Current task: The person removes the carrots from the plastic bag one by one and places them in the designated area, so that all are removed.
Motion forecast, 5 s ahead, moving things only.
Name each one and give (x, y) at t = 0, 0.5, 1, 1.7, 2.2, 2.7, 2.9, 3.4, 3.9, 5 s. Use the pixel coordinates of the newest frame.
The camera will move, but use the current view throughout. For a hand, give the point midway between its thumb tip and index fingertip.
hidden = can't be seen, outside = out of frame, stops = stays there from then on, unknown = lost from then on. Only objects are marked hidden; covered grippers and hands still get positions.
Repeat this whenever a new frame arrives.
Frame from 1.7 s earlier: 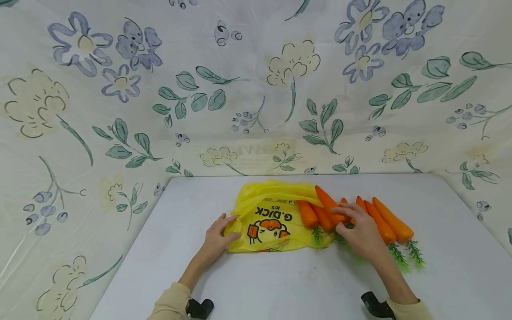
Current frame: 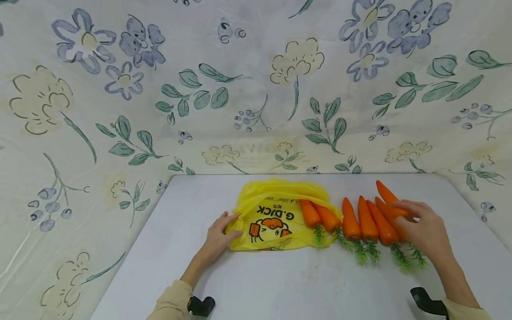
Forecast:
orange toy carrot with green leaves: (393, 202) (405, 208) (409, 214) (409, 216) (411, 216) (414, 217) (415, 218) (418, 221) stops
right hand: (381, 210) (393, 214) (398, 220) (402, 225) (403, 224) (405, 221) (405, 220) (389, 213) (369, 210) (333, 213)

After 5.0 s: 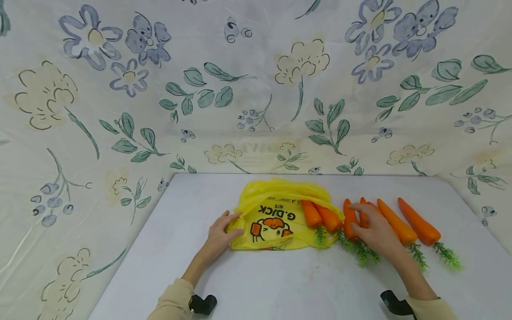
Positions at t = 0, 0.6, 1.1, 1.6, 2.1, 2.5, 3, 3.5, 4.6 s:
orange toy carrot with green leaves: (311, 214) (311, 214) (311, 214) (311, 214) (308, 214) (305, 214) (303, 215) stops
right hand: (335, 214) (316, 217) (304, 217) (297, 218) (293, 222) (289, 221) (288, 227) stops

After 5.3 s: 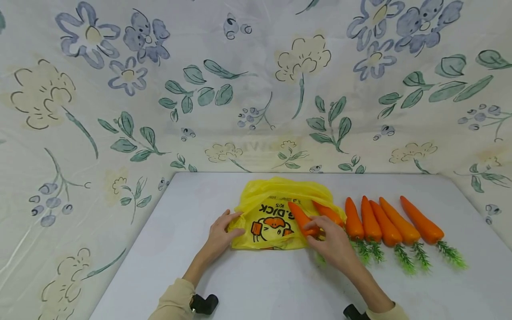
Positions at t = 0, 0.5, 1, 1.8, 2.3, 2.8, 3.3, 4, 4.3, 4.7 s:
orange toy carrot with green leaves: (304, 220) (322, 212) (335, 209) (371, 206) (392, 206) (423, 212) (434, 219) (433, 221) (431, 221) (428, 220)
right hand: (292, 232) (312, 226) (327, 223) (362, 219) (383, 215) (413, 216) (427, 219) (427, 225) (425, 228) (420, 227)

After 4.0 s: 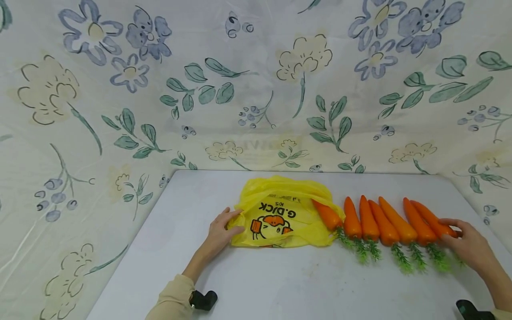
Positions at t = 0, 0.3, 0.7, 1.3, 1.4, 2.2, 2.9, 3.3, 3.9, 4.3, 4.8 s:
right hand: (425, 225) (423, 228) (418, 227) (419, 225) (419, 225) (406, 211) (365, 209) (345, 211) (325, 214) (316, 217) (309, 221)

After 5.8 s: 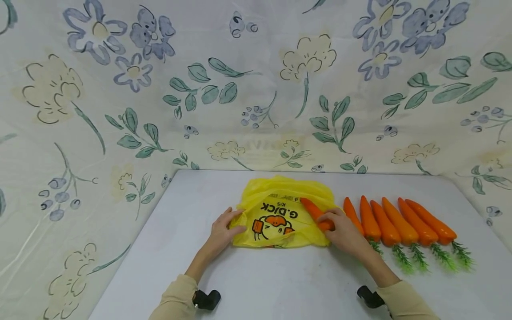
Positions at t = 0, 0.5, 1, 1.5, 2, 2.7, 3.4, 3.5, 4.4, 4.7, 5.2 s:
orange toy carrot with green leaves: (318, 215) (316, 215) (315, 215) (315, 215) (324, 209) (345, 199) (361, 199) (366, 199) (398, 203) (412, 202) (443, 205)
right hand: (308, 226) (307, 225) (307, 226) (308, 226) (318, 224) (338, 212) (352, 208) (357, 209) (390, 211) (404, 211) (437, 213)

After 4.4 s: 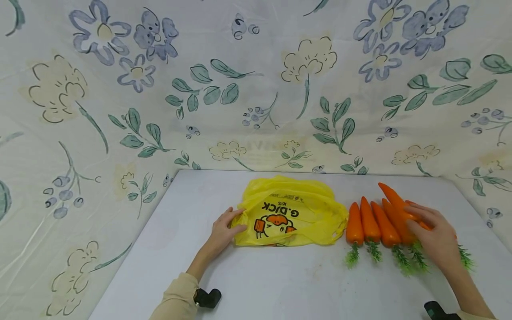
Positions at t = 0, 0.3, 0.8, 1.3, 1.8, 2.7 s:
orange toy carrot with green leaves: (398, 204) (412, 203) (443, 206) (453, 216) (450, 223) hidden
right hand: (390, 211) (403, 212) (437, 214) (451, 221) (447, 227) unknown

